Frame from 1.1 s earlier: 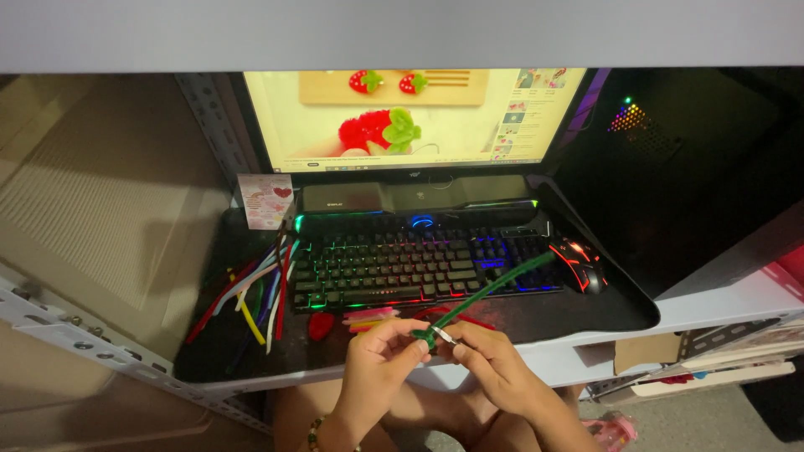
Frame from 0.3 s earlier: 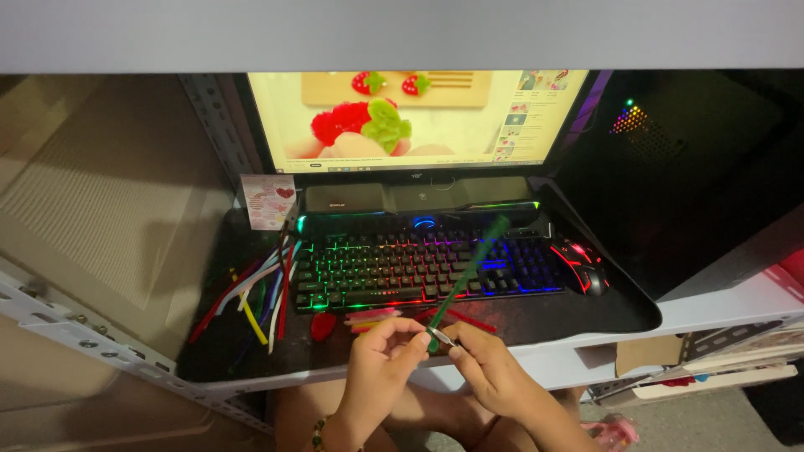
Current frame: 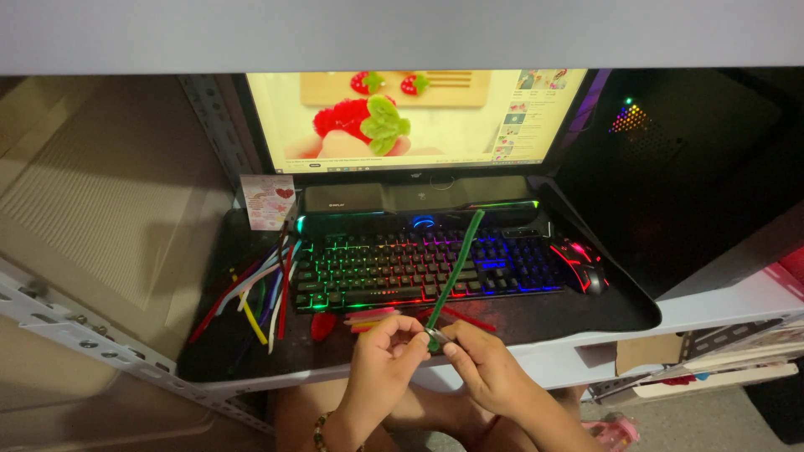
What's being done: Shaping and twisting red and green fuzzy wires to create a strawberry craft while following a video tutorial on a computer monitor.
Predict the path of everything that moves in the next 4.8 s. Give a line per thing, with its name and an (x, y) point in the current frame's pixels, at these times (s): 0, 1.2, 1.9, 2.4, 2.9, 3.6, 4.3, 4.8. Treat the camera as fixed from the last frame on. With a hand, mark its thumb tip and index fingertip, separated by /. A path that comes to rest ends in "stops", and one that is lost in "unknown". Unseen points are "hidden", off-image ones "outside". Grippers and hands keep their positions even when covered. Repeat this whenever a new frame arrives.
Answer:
pink-handled cutting pliers: (441, 338) (446, 342) (444, 341) (437, 338) (435, 328) (463, 314) (494, 321) (494, 321)
long green fuzzy wire: (459, 265) (493, 293) (464, 267) (446, 265) (447, 271) (459, 260) stops
small green fuzzy leaf piece: (432, 342) (430, 344) (433, 346) (428, 343) (421, 334) (403, 304) (436, 329) (433, 330)
left hand: (423, 340)/(425, 337) (421, 351)/(426, 341) (428, 346)/(429, 344) (419, 343)/(418, 345) (412, 332)/(414, 333) (391, 313)/(394, 305) (424, 341)/(427, 330) (423, 339)/(424, 335)
right hand: (448, 350)/(436, 346) (458, 350)/(447, 364) (453, 352)/(443, 356) (451, 347)/(446, 367) (445, 339)/(439, 333) (463, 330)/(466, 306) (450, 330)/(446, 334) (438, 341)/(434, 336)

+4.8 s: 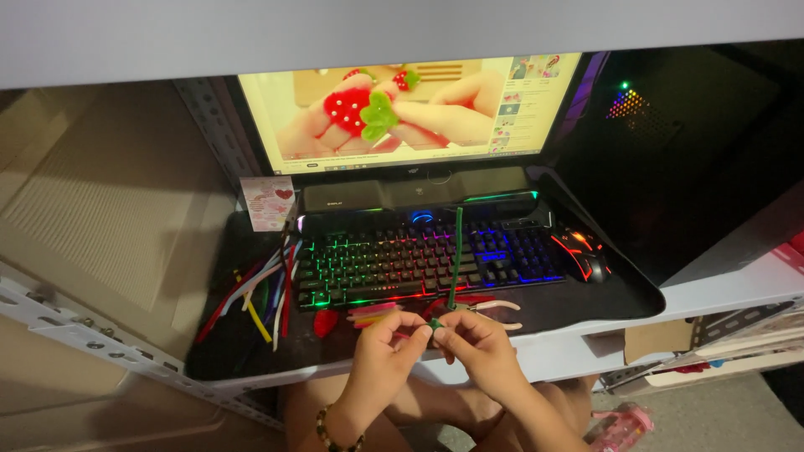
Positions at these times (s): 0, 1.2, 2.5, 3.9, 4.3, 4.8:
small green fuzzy leaf piece: (435, 326) (419, 337) (415, 313) (396, 307) stops
red fuzzy strawberry body: (324, 321) (324, 321) (324, 321) (388, 318) stops
left hand: (424, 336)/(426, 332) (411, 339)/(414, 335) (401, 323)/(408, 310) (383, 328)/(388, 304) (379, 328)/(385, 304) (384, 319)/(389, 306)
right hand: (441, 337)/(436, 332) (420, 345)/(418, 340) (427, 317)/(421, 313) (405, 304)/(399, 303) stops

